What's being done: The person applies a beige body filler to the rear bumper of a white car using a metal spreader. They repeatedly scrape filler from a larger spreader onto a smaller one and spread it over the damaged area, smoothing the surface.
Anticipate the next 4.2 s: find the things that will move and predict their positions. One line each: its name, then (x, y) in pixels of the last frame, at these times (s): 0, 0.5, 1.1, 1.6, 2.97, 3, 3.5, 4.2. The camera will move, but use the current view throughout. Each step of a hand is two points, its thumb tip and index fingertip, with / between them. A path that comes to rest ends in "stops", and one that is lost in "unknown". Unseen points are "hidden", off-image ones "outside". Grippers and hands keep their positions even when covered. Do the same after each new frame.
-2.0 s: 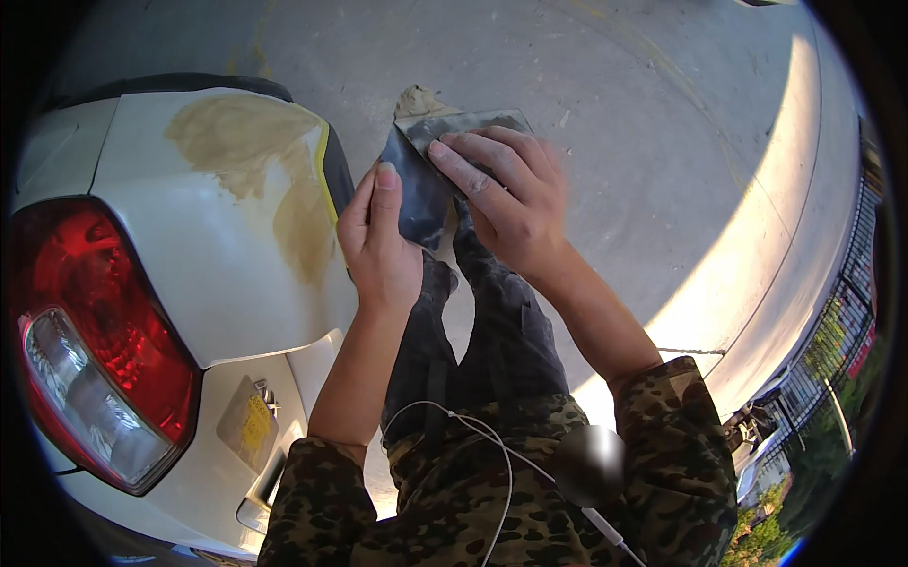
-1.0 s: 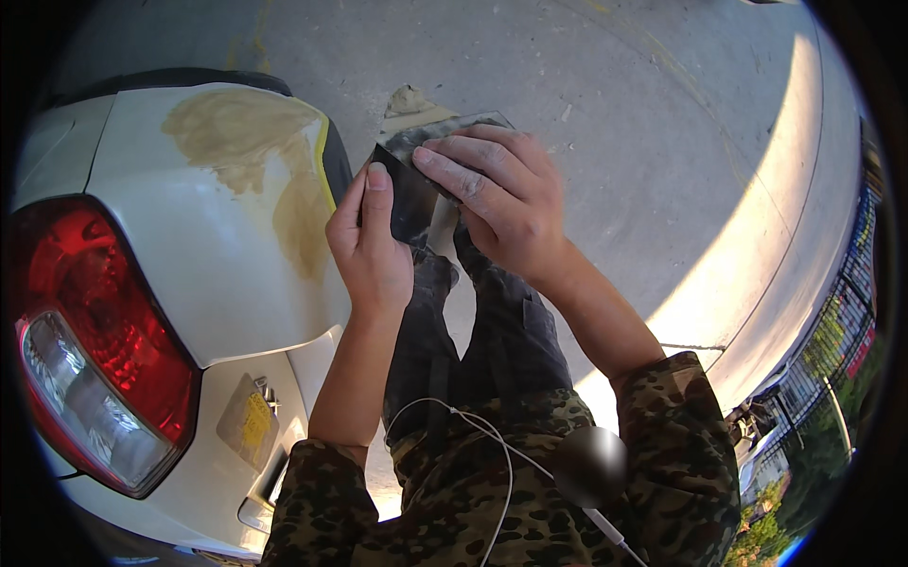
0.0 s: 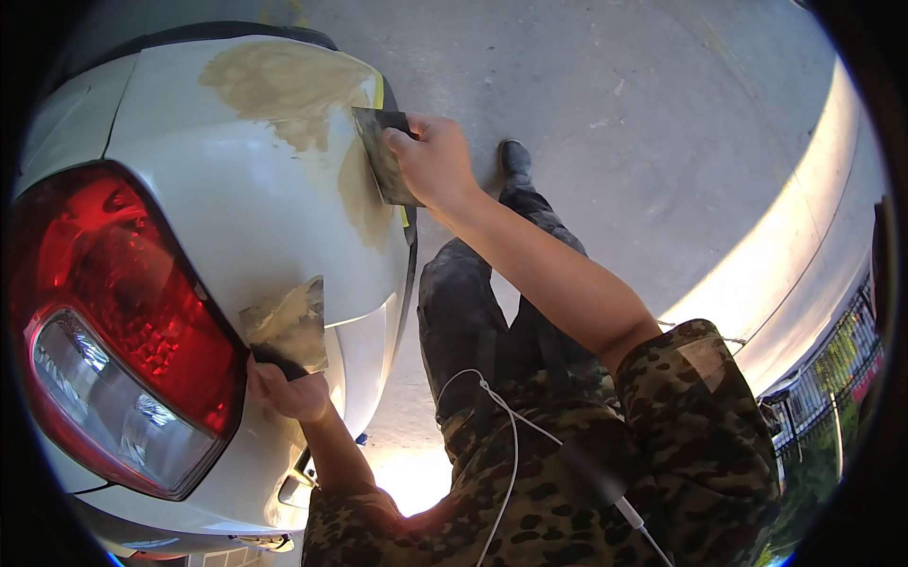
metal spreader with a lump of filler: (288, 329) (307, 326) (299, 327) (292, 325) (287, 331) (287, 330) (287, 328) (294, 319)
thin rectangular metal spreader: (389, 155) (354, 158) (387, 139) (325, 182) (353, 202) (349, 212) (375, 142) (397, 211)
left hand: (285, 356)/(252, 343) (288, 374)/(262, 348) (283, 375)/(265, 367) (281, 365)/(257, 354) (271, 375)/(243, 339) (267, 373)/(242, 334) (286, 372)/(256, 349) (273, 366)/(256, 338)
right hand: (387, 135)/(381, 142) (353, 173)/(344, 151) (382, 114)/(375, 120) (352, 174)/(340, 157) (363, 203)/(352, 182) (367, 211)/(356, 189) (373, 123)/(366, 129) (393, 184)/(378, 184)

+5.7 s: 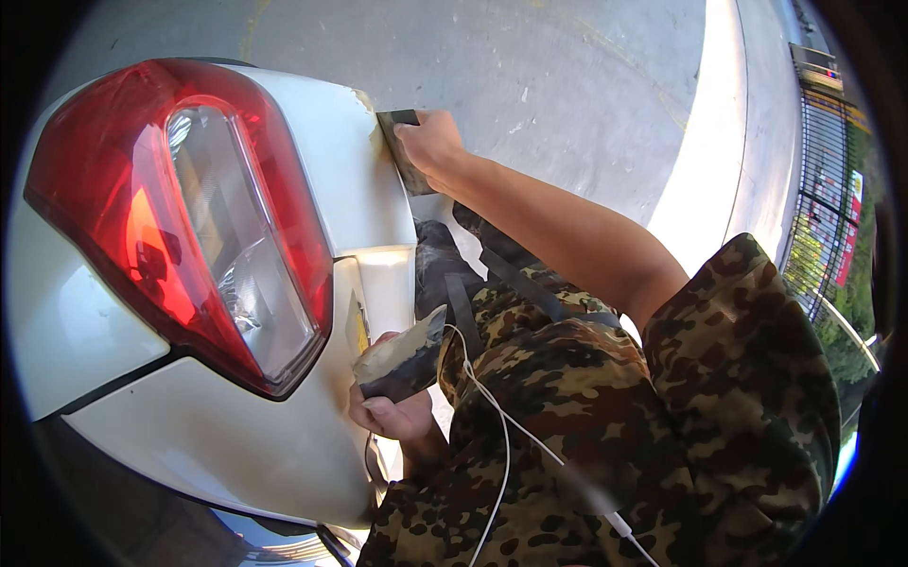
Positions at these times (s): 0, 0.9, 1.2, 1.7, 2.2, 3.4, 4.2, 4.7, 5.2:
metal spreader with a lump of filler: (402, 360) (408, 328) (457, 310) (485, 299) (488, 294) (487, 303) (488, 301) (482, 320) (499, 349)
thin rectangular metal spreader: (406, 150) (411, 130) (376, 101) (376, 90) (379, 99) (377, 99) (390, 121) (411, 170) (526, 235)
left hand: (365, 406)/(354, 362) (386, 371)/(360, 343) (445, 340)/(421, 328) (477, 329)/(462, 311) (478, 322)/(467, 307) (478, 327)/(462, 314) (476, 329)/(468, 312) (470, 347)/(465, 330) (475, 372)/(491, 354)
right hand: (396, 129)/(398, 136) (419, 133)/(405, 129) (389, 133)/(382, 136) (390, 124)/(386, 127) (389, 129)/(385, 130) (386, 129)/(381, 130) (396, 147)/(390, 143) (419, 186)/(411, 183) (533, 223)/(522, 213)

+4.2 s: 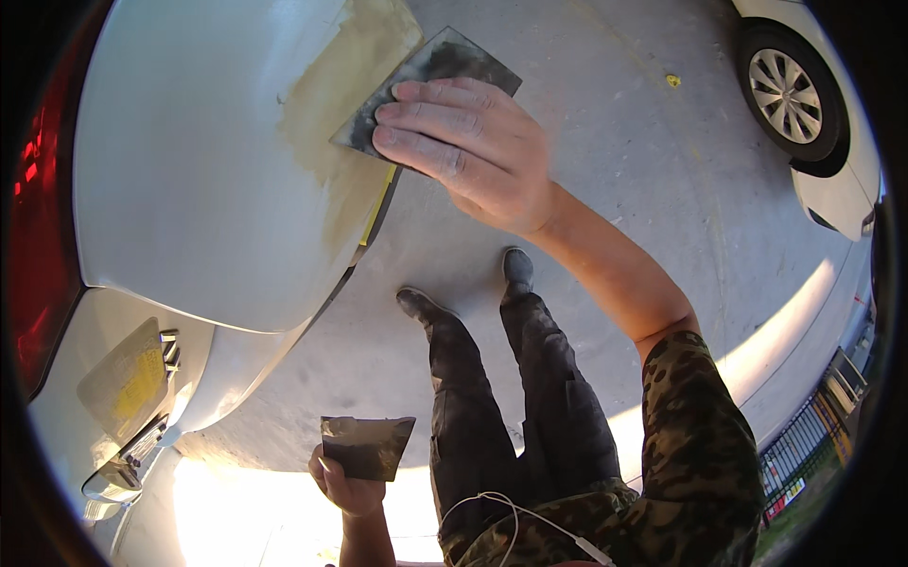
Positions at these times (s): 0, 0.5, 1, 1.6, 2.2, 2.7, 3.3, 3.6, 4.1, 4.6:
metal spreader with a lump of filler: (365, 445) (339, 459) (328, 506) (328, 566) (236, 510) (214, 460) (213, 443) (221, 440) stops
thin rectangular metal spreader: (427, 99) (395, 214) (482, 411) (405, 528) (289, 462) (274, 425) (269, 415) (271, 391) (268, 399) (264, 409)
left hand: (322, 465)/(331, 436) (299, 475)/(310, 452) (285, 498)/(317, 499) (301, 560)/(319, 560) (222, 510)/(227, 504) (197, 462)/(198, 452) (195, 443)/(201, 430) (202, 440)/(208, 426) stops
right hand: (401, 156)/(384, 138) (389, 248)/(373, 238) (502, 412)/(502, 387) (420, 535)/(414, 524) (291, 464)/(291, 452) (275, 426)/(276, 410) (264, 416)/(256, 416) (262, 394)/(251, 398) (259, 401)/(250, 401) (258, 410)/(248, 410)

